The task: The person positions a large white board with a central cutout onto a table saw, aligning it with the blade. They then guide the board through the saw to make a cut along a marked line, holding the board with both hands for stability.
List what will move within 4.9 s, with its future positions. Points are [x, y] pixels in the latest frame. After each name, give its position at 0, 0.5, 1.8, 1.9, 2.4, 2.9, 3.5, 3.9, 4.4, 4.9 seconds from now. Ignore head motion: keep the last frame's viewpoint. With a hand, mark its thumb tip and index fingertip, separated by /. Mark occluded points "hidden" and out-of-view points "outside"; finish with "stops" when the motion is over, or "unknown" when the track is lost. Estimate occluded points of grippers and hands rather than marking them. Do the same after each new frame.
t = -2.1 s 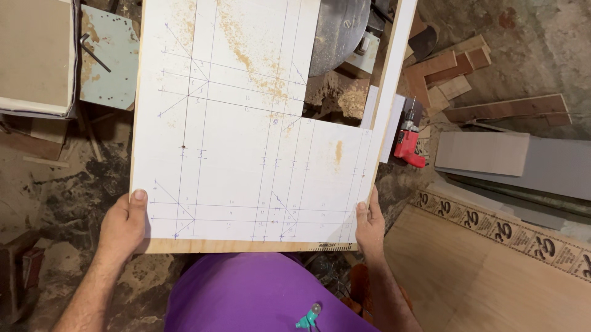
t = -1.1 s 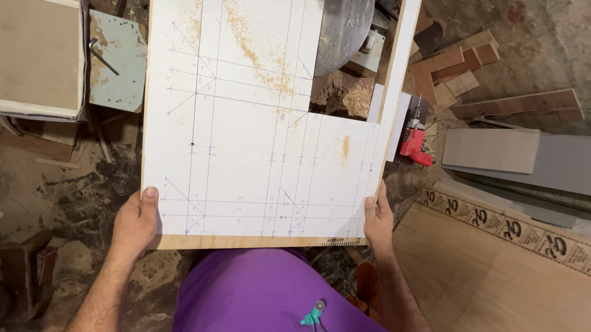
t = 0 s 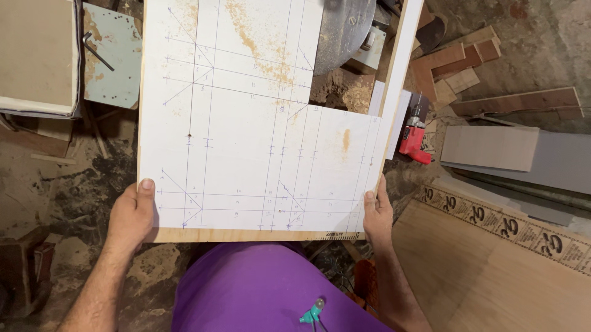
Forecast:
large white marked plywood board with cutout: [258, 121] [256, 120] [256, 114] [256, 114] [250, 112] [252, 110] [250, 109] [251, 107] stops
left hand: [147, 181]/[148, 187] [145, 179]/[146, 186] [145, 172]/[146, 181] [143, 172]/[146, 180] [137, 164]/[137, 176] [137, 165]/[138, 175] [136, 162]/[138, 172] stops
right hand: [368, 193]/[379, 175] [368, 191]/[380, 175] [368, 185]/[380, 168] [368, 185]/[379, 168] [364, 188]/[376, 170] [366, 184]/[377, 168] [365, 183]/[377, 165] [366, 182]/[377, 164] stops

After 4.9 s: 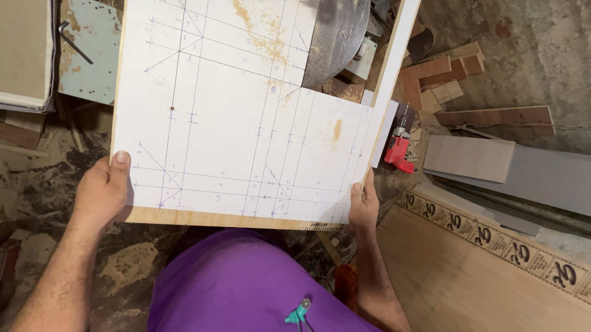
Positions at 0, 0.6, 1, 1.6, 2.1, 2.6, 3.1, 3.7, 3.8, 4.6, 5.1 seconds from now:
left hand: [122, 155]/[120, 165] [121, 153]/[120, 164] [121, 151]/[121, 165] [119, 144]/[120, 158] [118, 143]/[115, 153] [112, 152]/[111, 164] [113, 151]/[116, 162] [113, 149]/[115, 161] [112, 150]/[113, 162] [115, 142]/[115, 153] [114, 143]/[114, 153]

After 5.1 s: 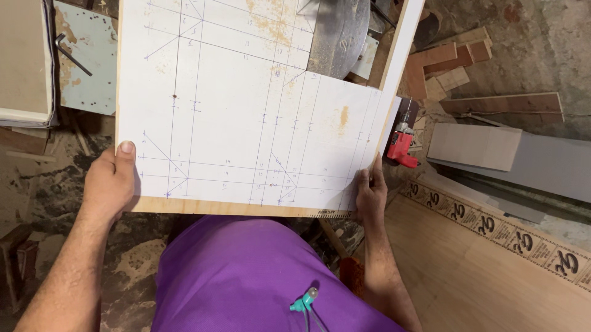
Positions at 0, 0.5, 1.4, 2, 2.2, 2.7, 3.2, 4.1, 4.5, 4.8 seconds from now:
large white marked plywood board with cutout: [251, 93] [252, 92] [252, 86] [253, 84] [254, 83] stops
left hand: [127, 144]/[127, 155] [128, 145]/[127, 156] [127, 139]/[128, 152] [126, 133]/[127, 147] [127, 134]/[128, 150] [127, 129]/[128, 142] [126, 125]/[128, 138] [123, 119]/[124, 131] [122, 117]/[125, 130] [119, 113]/[124, 131]
right hand: [365, 171]/[375, 155] [364, 169]/[376, 153] [366, 164]/[379, 147] [368, 162]/[380, 144] [368, 161]/[381, 143] [369, 158]/[381, 140] [369, 155]/[381, 137] [370, 152]/[382, 136] stops

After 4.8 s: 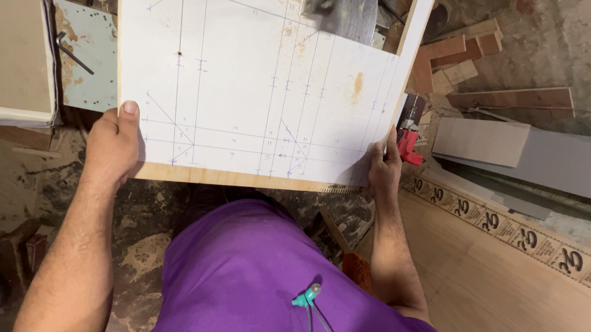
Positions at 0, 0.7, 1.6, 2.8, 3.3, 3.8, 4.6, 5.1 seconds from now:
large white marked plywood board with cutout: [260, 69] [259, 69] [259, 65] [262, 83] [270, 96] [275, 101] [272, 95] [263, 91]
small white rectangular plywood piece: hidden hidden hidden hidden [246, 20] [251, 22] outside [74, 111]
left hand: [128, 103]/[132, 122] [127, 106]/[128, 122] [248, 23]/outside [251, 55]/[242, 9] [112, 12]/[115, 9] [159, 10]/[187, 6] outside outside/[9, 190]
right hand: [379, 143]/[389, 126] [379, 144]/[391, 126] [377, 139]/[390, 121] [378, 154]/[389, 135] [386, 158]/[374, 159] [385, 161]/[374, 165] [386, 158]/[374, 153] [378, 158]/[368, 155]

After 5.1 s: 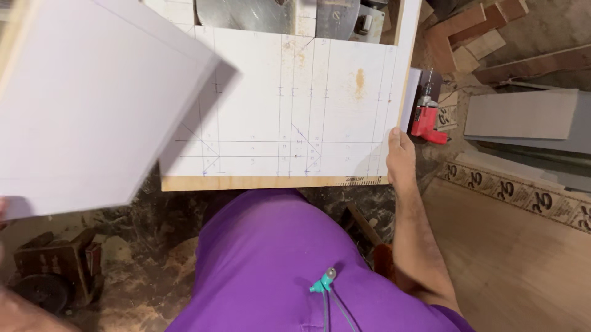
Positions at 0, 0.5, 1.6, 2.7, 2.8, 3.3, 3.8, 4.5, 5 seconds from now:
large white marked plywood board with cutout: [272, 81] [259, 81] [232, 85] [234, 95] [235, 93] [302, 97] [289, 97] [273, 87] [273, 82]
small white rectangular plywood piece: [103, 106] [320, 139] [401, 173] [448, 103] [436, 109] [436, 109] [436, 109] hidden hidden
left hand: [55, 199]/[63, 187] [245, 121]/[238, 96] [149, 146]/[147, 147] [132, 156]/[128, 165] [136, 152]/[132, 159] [206, 119]/[199, 122] [192, 129]/[187, 129] [186, 143]/[191, 139] [183, 140]/[189, 136]
right hand: [396, 129]/[386, 129] [396, 134]/[386, 123] [430, 185]/[426, 164] [372, 137]/[371, 137] [373, 143]/[370, 143] [409, 175]/[403, 161] [385, 156]/[395, 138] [348, 57]/[358, 70] [338, 55]/[357, 43]

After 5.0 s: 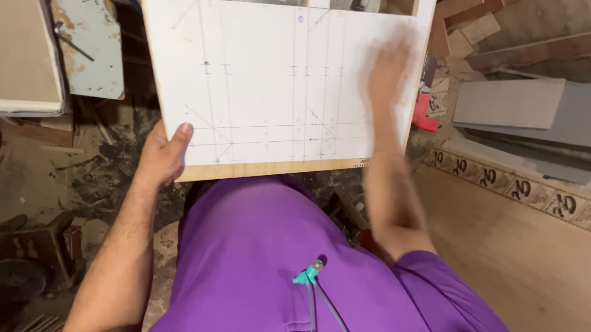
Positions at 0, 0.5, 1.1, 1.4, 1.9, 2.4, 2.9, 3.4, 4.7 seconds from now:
large white marked plywood board with cutout: [284, 68] [298, 65] [323, 63] stops
left hand: [186, 125]/[192, 119] [194, 102]/[194, 96] [226, 90]/[193, 53] [223, 79]/[193, 45] [224, 72]/[195, 36] [225, 72]/[196, 35] [223, 72]/[196, 34] [225, 73]/[196, 37] [224, 79]/[196, 41]
right hand: [355, 43]/[376, 33] [391, 132]/[422, 115] [415, 126]/[439, 112] [416, 129]/[441, 117] stops

